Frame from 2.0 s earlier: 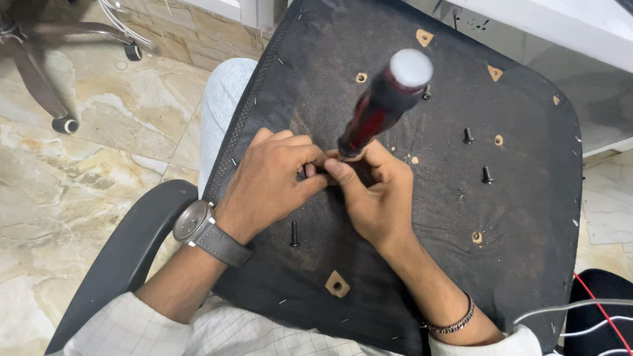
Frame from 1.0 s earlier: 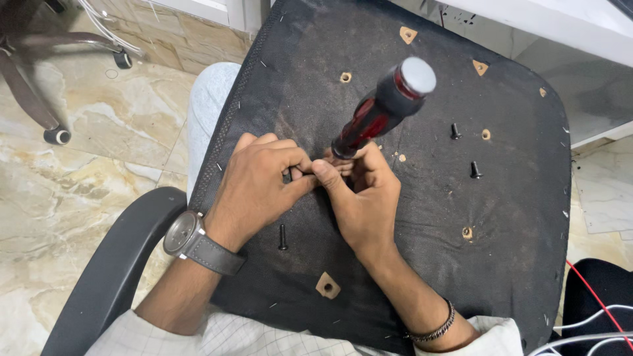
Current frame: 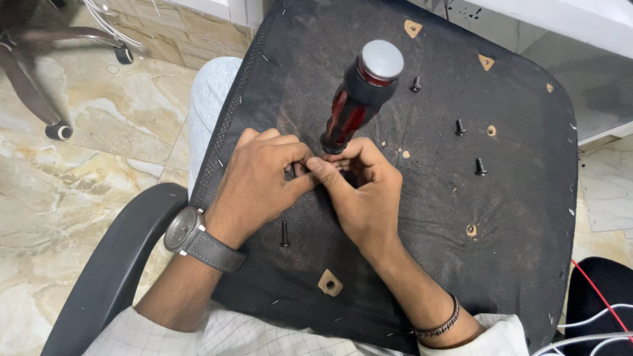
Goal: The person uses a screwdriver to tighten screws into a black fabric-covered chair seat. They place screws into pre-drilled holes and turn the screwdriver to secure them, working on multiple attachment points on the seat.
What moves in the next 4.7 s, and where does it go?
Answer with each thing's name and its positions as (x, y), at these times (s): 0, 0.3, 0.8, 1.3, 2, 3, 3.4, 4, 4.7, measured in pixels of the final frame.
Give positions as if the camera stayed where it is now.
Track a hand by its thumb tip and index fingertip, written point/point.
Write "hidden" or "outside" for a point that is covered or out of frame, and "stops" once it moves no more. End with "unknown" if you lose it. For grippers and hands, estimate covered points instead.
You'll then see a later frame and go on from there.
red and black screwdriver: (349, 113) (355, 111) (369, 118) (384, 121) (343, 122) (384, 109) (356, 87) (375, 105) (373, 113)
left hand: (321, 173)/(305, 174) (320, 176)/(306, 174) (323, 176)/(307, 174) (323, 179)/(310, 173) (323, 174)/(311, 170) (326, 176)/(313, 168) (326, 173)/(314, 163) (325, 175)/(310, 171) (323, 175)/(309, 170)
right hand: (316, 162)/(326, 159) (320, 160)/(322, 159) (323, 161)/(325, 157) (327, 158)/(336, 149) (316, 164)/(328, 161) (339, 153)/(325, 144) (330, 159)/(333, 145) (330, 157)/(317, 148) (324, 161)/(325, 151)

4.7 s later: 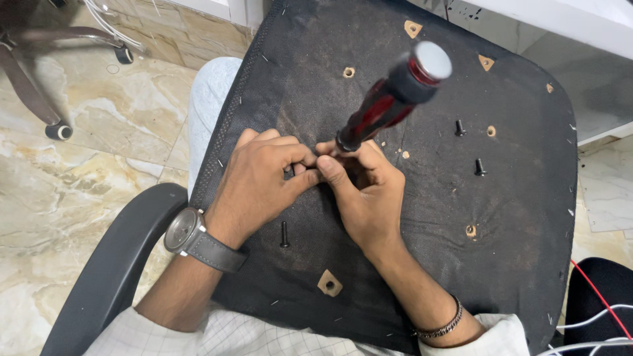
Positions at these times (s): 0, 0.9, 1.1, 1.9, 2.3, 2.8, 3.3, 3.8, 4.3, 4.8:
red and black screwdriver: (374, 113) (380, 110) (374, 106) (354, 117) (365, 128) (371, 119) (314, 131) (351, 105) (352, 116) (354, 119)
right hand: (324, 161)/(325, 152) (327, 159)/(329, 156) (328, 158)/(320, 152) (321, 164)/(330, 151) (322, 162)/(320, 158) (323, 162)/(322, 156) (308, 168)/(319, 161) (323, 159)/(321, 158) (312, 164)/(328, 162) (318, 162)/(326, 164)

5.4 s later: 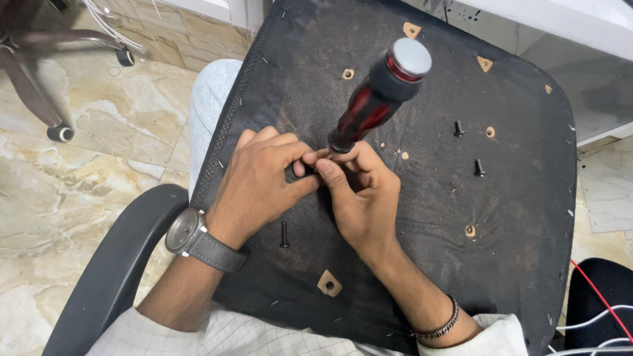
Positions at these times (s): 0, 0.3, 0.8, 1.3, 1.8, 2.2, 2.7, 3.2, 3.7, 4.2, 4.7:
red and black screwdriver: (363, 115) (343, 107) (353, 106) (379, 111) (361, 117) (337, 119) (350, 114) (354, 125) (364, 119) (380, 109) (325, 113)
right hand: (324, 162)/(322, 158) (320, 163)/(318, 159) (322, 161)/(318, 161) (324, 159)/(317, 157) (320, 164)/(319, 161) (311, 167)/(316, 161) (317, 163)/(316, 161) (319, 162)/(317, 157) (321, 162)/(334, 159) (328, 158)/(324, 158) (314, 164)/(318, 156)

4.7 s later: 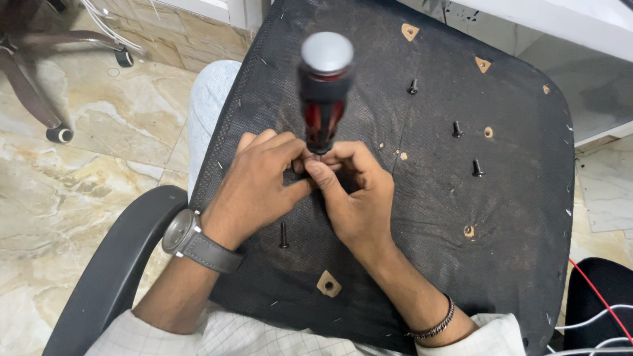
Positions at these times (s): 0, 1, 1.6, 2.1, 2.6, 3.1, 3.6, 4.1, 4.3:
red and black screwdriver: (322, 113) (361, 108) (369, 117) (349, 126) (352, 92) (411, 94) (461, 113) (537, 222) (548, 251)
black screw: hidden hidden hidden hidden hidden (319, 160) (329, 96) (342, 100) (342, 100)
left hand: (312, 182)/(305, 167) (318, 183)/(304, 171) (311, 188)/(310, 175) (317, 186)/(314, 168) (321, 183)/(308, 172) (327, 168)/(321, 160) (343, 107)/(337, 70) (398, 286)/(398, 266) (430, 333)/(433, 302)
right hand: (312, 164)/(317, 156) (314, 164)/(325, 163) (321, 162)/(321, 162) (315, 165)/(320, 168) (323, 160)/(320, 157) (350, 144)/(349, 137) (403, 172)/(401, 167) (464, 260)/(464, 253) (473, 281)/(475, 273)

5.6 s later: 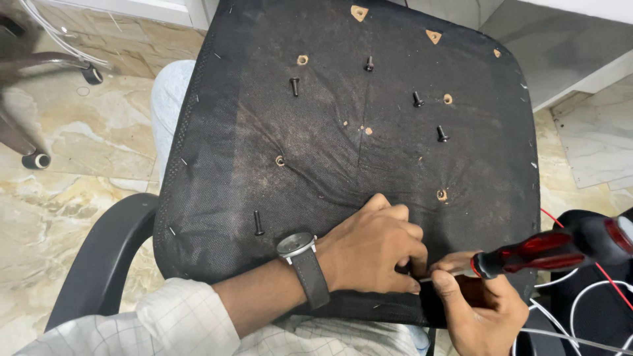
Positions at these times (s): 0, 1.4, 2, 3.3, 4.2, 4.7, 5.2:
red and black screwdriver: (522, 257) (515, 255) (509, 268) (516, 258) (514, 273) (509, 271) (506, 270)
right hand: (437, 272)/(446, 263) (433, 271)/(439, 264) (432, 278)/(443, 268) (441, 271)/(444, 266) (437, 276)/(437, 273) (432, 276)/(440, 271) (440, 278)/(447, 266)

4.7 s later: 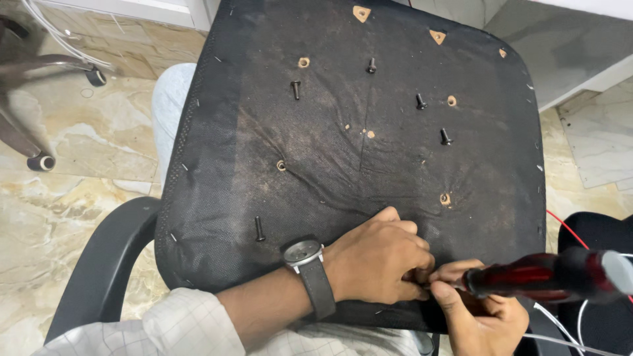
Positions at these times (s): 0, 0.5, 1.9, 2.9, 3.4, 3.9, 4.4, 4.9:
red and black screwdriver: (516, 280) (513, 279) (515, 277) (513, 277) (514, 279) (540, 213) (453, 168) (379, 165)
left hand: (426, 302)/(414, 283) (428, 306)/(419, 283) (424, 309)/(413, 290) (421, 310)/(413, 298) (420, 312)/(418, 288) (413, 301)/(419, 295) (418, 292)/(416, 282) (416, 304)/(403, 295)
right hand: (437, 285)/(444, 279) (445, 287)/(452, 274) (431, 289)/(440, 281) (441, 286)/(440, 282) (440, 290)/(454, 282) (473, 238)/(484, 235) (437, 214)/(442, 217) (397, 199)/(412, 198)

